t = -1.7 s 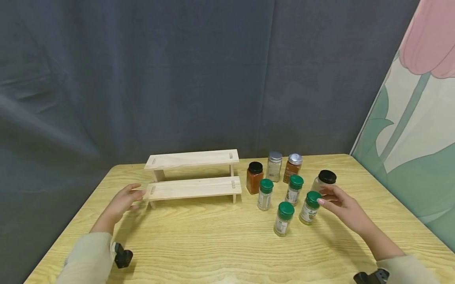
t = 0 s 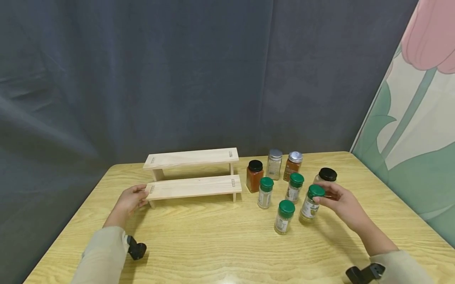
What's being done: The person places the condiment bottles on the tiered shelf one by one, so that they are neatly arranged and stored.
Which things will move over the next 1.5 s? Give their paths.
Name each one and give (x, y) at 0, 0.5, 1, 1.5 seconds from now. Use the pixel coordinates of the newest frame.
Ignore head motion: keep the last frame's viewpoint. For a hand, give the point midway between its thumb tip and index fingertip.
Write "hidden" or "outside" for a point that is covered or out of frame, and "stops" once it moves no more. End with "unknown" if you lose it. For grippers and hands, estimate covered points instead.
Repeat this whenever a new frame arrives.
green-capped spice bottle with picture label: (312, 202) (311, 190) (302, 170) (274, 164)
right hand: (320, 190) (318, 177) (310, 159) (282, 150)

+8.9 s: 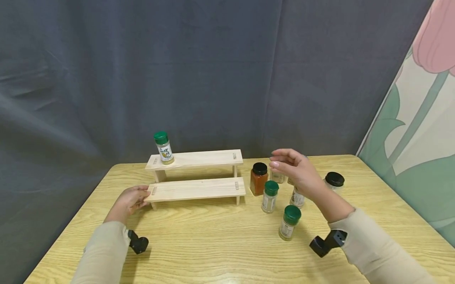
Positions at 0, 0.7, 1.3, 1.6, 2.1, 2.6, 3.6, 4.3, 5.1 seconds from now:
green-capped bottle of yellowish spice: (289, 222) (289, 222) (289, 222) (289, 222) (289, 222) (288, 222) (274, 214) (246, 199) (224, 181)
right hand: (277, 159) (298, 188) (298, 209) (298, 212) (295, 213) (295, 213) (282, 203) (253, 189) (229, 170)

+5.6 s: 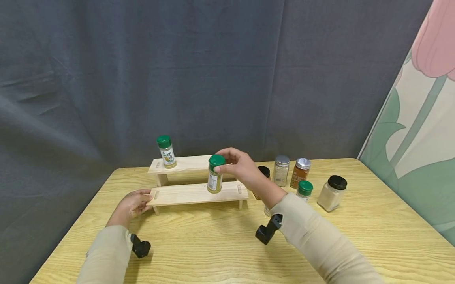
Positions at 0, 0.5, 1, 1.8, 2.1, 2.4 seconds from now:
green-capped bottle of yellowish spice: (215, 174) (206, 164) (199, 156) (189, 151) stops
right hand: (220, 163) (209, 154) (203, 145) (195, 141) stops

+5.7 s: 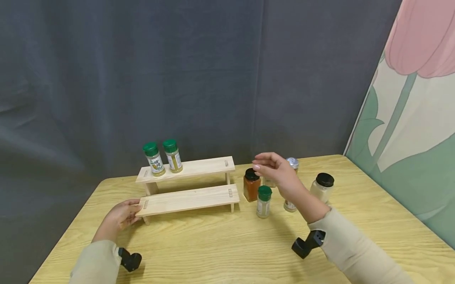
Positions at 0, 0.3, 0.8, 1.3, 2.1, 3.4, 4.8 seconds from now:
green-capped bottle of beige spice: (291, 200) (291, 200) (291, 200) (291, 200) (293, 195) (295, 190) (264, 168)
right hand: (260, 162) (281, 167) (301, 171) (304, 178) (300, 184) (301, 178) (266, 157)

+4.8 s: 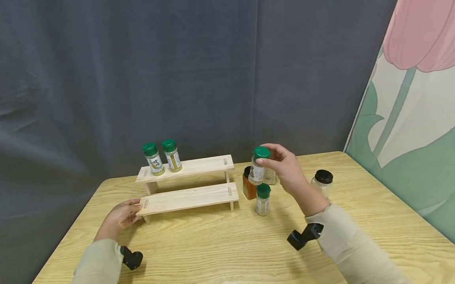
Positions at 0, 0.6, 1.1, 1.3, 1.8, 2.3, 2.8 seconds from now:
green-capped bottle of beige spice: (259, 166) (236, 164) (222, 162) (215, 160) (201, 156) (194, 155) (191, 154)
right hand: (264, 155) (240, 154) (225, 151) (219, 150) (207, 145) (196, 144) (192, 143)

